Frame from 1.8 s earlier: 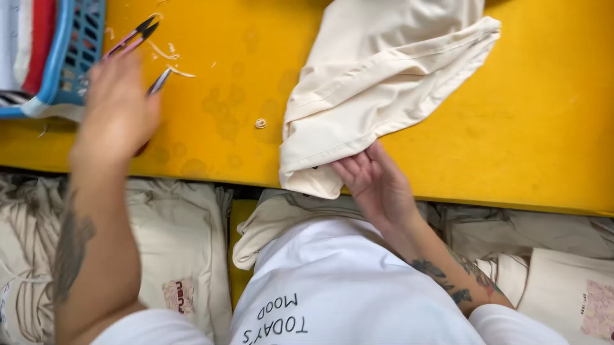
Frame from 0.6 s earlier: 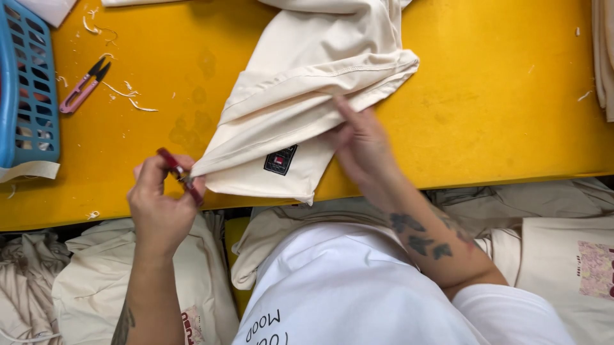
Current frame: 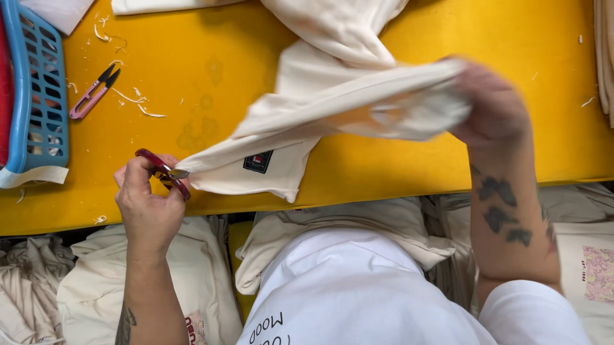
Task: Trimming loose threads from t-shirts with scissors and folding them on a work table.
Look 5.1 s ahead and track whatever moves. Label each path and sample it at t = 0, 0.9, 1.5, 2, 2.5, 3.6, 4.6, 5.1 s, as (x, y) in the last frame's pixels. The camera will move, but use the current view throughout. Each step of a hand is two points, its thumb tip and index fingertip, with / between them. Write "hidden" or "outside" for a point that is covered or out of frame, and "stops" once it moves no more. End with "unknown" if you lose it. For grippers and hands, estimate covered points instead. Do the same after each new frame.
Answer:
cream t-shirt: (321, 86) (352, 82) (354, 84) (358, 84) (359, 81) (358, 64) (360, 64) (364, 61)
red-handled scissors: (168, 174) (215, 173) (206, 167) (280, 159) (296, 148) (304, 137) (314, 126) (317, 122)
left hand: (181, 179)/(168, 166) (213, 187)/(205, 170) (215, 185)/(204, 152) (265, 182)/(265, 148) (278, 174)/(279, 141) (281, 161)/(285, 135) (291, 149)/(296, 125) (288, 141)/(292, 126)
right hand: (461, 83)/(446, 64) (492, 74)/(483, 68) (344, 133)/(342, 113) (340, 135)/(348, 117) (333, 138)/(339, 123) (344, 128)/(351, 116) (357, 120)/(363, 110) (367, 113)/(371, 102)

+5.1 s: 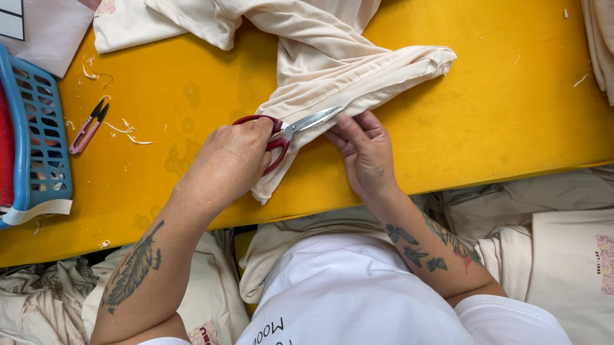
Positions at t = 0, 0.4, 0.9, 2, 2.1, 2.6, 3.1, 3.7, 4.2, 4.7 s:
cream t-shirt: (326, 65) (325, 62) (327, 60) (332, 57) (332, 56) (332, 54) (331, 54) (332, 52) stops
red-handled scissors: (287, 131) (298, 124) (303, 120) (316, 113) (320, 109) (329, 107) (330, 110) (338, 104) (336, 108) (342, 103)
left hand: (261, 153)/(264, 138) (274, 147)/(279, 121) (279, 142)/(283, 123) (293, 134)/(296, 119) (298, 135)/(302, 112) (301, 131)/(308, 103) (299, 131)/(305, 116) (310, 128)/(317, 105) (310, 129)/(314, 112) (319, 129)/(321, 112)
right hand: (337, 116)/(340, 104) (346, 114)/(354, 101) (357, 104)/(364, 91) (383, 93)/(390, 82) (380, 97)/(387, 84) (375, 104)/(382, 92) (378, 102)/(384, 90) (384, 99)/(394, 87) (381, 98)/(391, 87) (378, 99)/(389, 87)

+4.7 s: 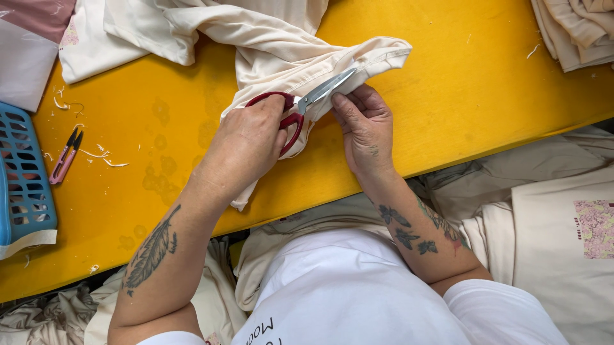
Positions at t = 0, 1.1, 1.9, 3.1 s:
cream t-shirt: (283, 53) (244, 85) (202, 101) (213, 126)
red-handled scissors: (301, 103) (79, 149) (88, 153) (88, 153)
left hand: (281, 131)/(281, 115) (74, 157)/(58, 159) (210, 138)/(216, 122) (183, 124)/(179, 116)
right hand: (335, 95)/(344, 83) outside (255, 128)/(259, 114) (268, 101)/(237, 113)

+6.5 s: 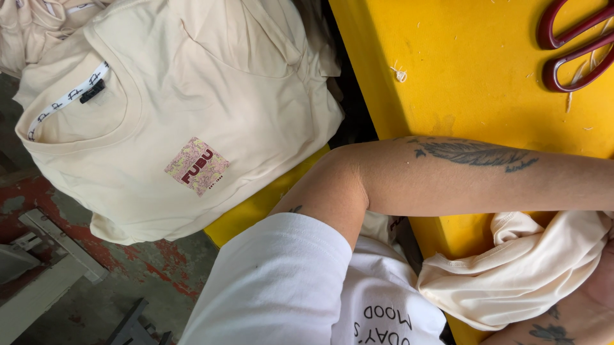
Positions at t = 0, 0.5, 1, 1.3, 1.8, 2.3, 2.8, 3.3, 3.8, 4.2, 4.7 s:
cream t-shirt: (532, 268) (537, 250) (541, 237) (576, 228) (592, 252) outside outside outside outside outside outside
red-handled scissors: (587, 40) (587, 40) (587, 40) (587, 40) (604, 48) outside outside outside outside outside outside

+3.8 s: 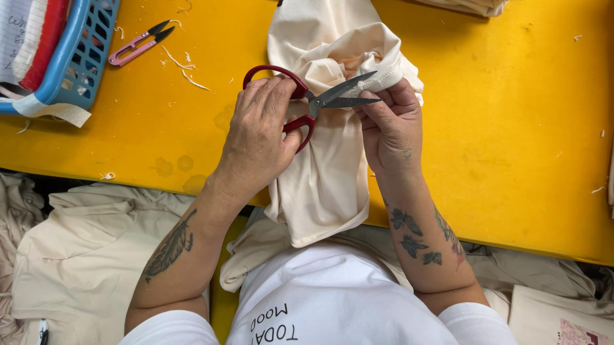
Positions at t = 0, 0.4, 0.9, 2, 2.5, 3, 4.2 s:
cream t-shirt: (328, 117) (332, 114) (332, 112) (353, 101) (429, 116) (452, 114) (439, 130)
red-handled scissors: (313, 103) (319, 101) (305, 104) (222, 78) (192, 95) stops
left hand: (293, 121)/(300, 86) (291, 123)/(302, 88) (281, 130)/(289, 88) (219, 97)/(206, 81) (270, 2)/outside (436, 79)/(435, 70) outside/(432, 4)
right hand: (360, 94)/(377, 72) (358, 95)/(374, 73) (369, 86)/(381, 63) (523, 115)/(507, 83) (420, 107)/(409, 95) (443, 67)/(459, 30) (422, 88)/(457, 81)

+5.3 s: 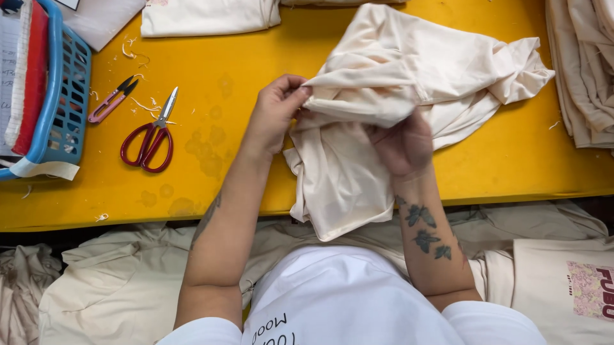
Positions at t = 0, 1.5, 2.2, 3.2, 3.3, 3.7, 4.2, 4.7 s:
cream t-shirt: (384, 96) (392, 89) (391, 86) (394, 82) stops
red-handled scissors: (158, 125) (313, 113) (319, 109) (322, 103) (324, 103) (337, 99) (332, 108) (334, 102)
left hand: (308, 91)/(308, 85) (291, 148)/(301, 108) (281, 125)/(302, 95) (286, 116)/(303, 98) (288, 116)/(305, 97) (300, 114)/(318, 90) (295, 121)/(311, 102) (298, 120)/(318, 99)
right hand: (413, 89)/(386, 77) (357, 107)/(366, 96) (356, 110)/(366, 98) (378, 95)/(386, 81) (376, 97)/(386, 83) (371, 102)/(381, 89) (370, 102)/(382, 88) (365, 101)/(377, 89)

